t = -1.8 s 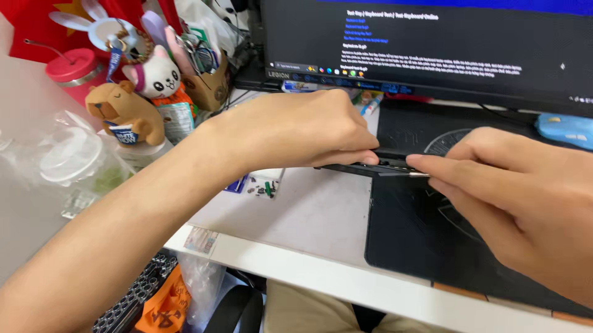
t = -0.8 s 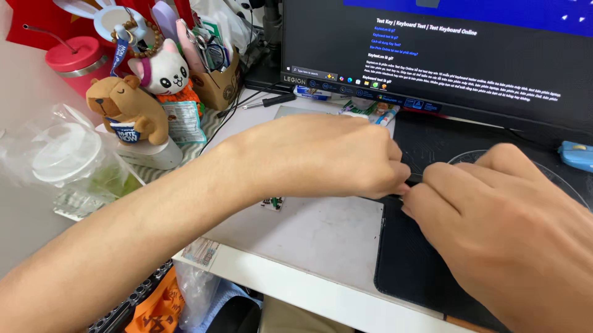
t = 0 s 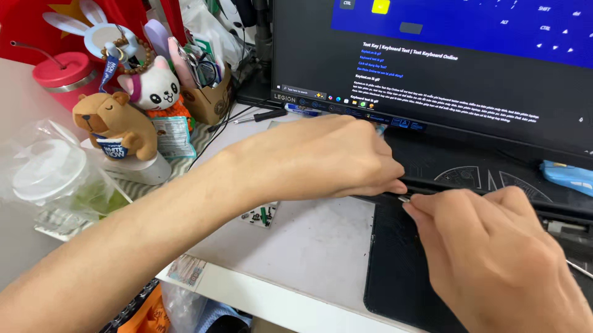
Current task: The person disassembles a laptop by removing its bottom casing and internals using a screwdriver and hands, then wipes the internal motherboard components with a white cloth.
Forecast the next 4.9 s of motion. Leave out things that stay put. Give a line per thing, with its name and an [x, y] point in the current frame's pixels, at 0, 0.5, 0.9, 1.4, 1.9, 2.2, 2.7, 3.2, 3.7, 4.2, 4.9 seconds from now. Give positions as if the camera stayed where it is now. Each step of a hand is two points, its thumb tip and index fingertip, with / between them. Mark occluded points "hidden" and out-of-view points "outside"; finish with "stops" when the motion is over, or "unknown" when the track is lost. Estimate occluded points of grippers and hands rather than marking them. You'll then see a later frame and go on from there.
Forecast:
black Acer laptop: [445, 194] [412, 216] [412, 225] [424, 260] [433, 269] [430, 266] [480, 271] [526, 265] [548, 278] outside outside
short silver precision screwdriver: [404, 198] [376, 232] [465, 331] [579, 329] outside [565, 253] outside [574, 284] [547, 289] stops
left hand: [401, 191]/[351, 176] [296, 177]/[299, 173] [310, 214]/[308, 180] [332, 277]/[308, 226] [338, 222]/[314, 182] [447, 254]/[447, 212] [548, 177]/[503, 195] [568, 129]/[544, 198] outside/[559, 163] unknown
right hand: [420, 211]/[438, 223] [385, 242]/[383, 238] [468, 328]/[476, 323] outside outside [586, 262]/[553, 263] outside outside outside outside/[484, 305] outside

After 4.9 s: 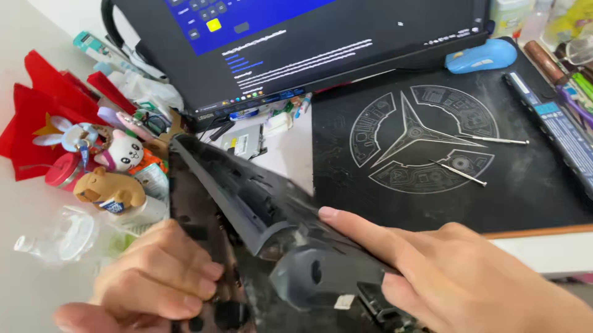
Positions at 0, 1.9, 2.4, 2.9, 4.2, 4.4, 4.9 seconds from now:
black Acer laptop: [269, 240] [309, 234] [329, 230] [344, 226] [386, 210] [394, 205] [355, 203]
left hand: [67, 313]/[194, 305] [171, 307]/[245, 306] [211, 273]/[237, 277] [245, 184]/[250, 171] [255, 155]/[259, 164] [252, 152]/[256, 161] [228, 173]/[233, 185]
right hand: [390, 282]/[412, 289] [426, 298]/[404, 245] unknown

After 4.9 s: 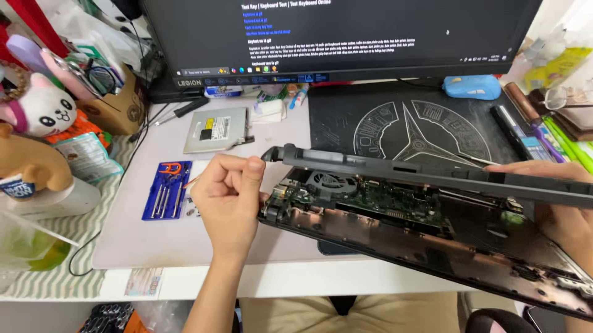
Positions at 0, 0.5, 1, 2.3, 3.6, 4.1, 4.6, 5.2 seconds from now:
black Acer laptop: [422, 213] [426, 211] [438, 204] [426, 203] [419, 206] [415, 215] [383, 202] [341, 204]
left hand: [255, 158]/[255, 175] [262, 158]/[262, 172] [258, 156]/[266, 177] [253, 158]/[263, 196] [236, 156]/[251, 193] [237, 162]/[252, 202] [239, 164]/[254, 206] [256, 205]/[255, 224]
right hand: [541, 177]/[516, 183] [533, 175]/[514, 181] [548, 171]/[527, 167] [534, 167]/[529, 131] [505, 158]/[489, 128] [538, 202]/[499, 158] [446, 216]/[440, 164] [318, 219]/[335, 210]

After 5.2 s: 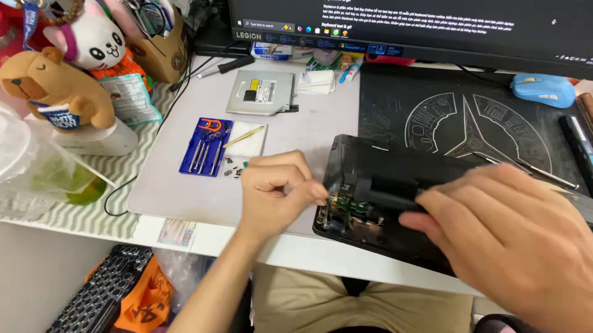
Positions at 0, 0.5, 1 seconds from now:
black Acer laptop: [435, 199] [430, 206] [408, 216]
left hand: [328, 183]/[319, 202] [314, 229]/[319, 221] [287, 241]/[308, 244]
right hand: [407, 211]/[427, 204] [393, 263]/[419, 253] [394, 287]/[408, 257]

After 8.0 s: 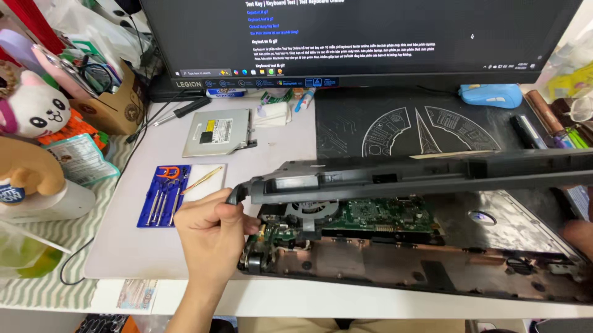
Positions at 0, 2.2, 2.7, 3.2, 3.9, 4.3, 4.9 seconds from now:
black Acer laptop: [417, 222] [409, 236] [406, 254] [393, 250] [397, 255] stops
long silver precision screwdriver: hidden [500, 178] [500, 178] [500, 178] [510, 182] [522, 192] [332, 180]
left hand: [232, 201]/[246, 235] [254, 290]/[252, 278] [255, 316]/outside [271, 237]/[286, 208] [314, 203]/[323, 185] [307, 200]/[312, 186] [307, 198]/[307, 169]

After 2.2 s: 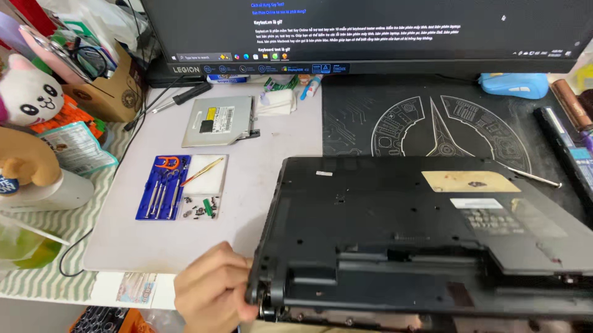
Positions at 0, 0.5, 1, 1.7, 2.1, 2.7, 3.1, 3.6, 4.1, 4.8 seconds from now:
black Acer laptop: [422, 236] [416, 252] [403, 250] stops
long silver precision screwdriver: [530, 176] [530, 176] [530, 176] [532, 180] [540, 188] [341, 175] [332, 165] [342, 176] [344, 177] hidden
left hand: [257, 301]/[255, 282] [259, 317]/outside [276, 238]/[292, 207] [322, 202]/[332, 181] [315, 198]/[320, 182] [315, 195]/[315, 163] stops

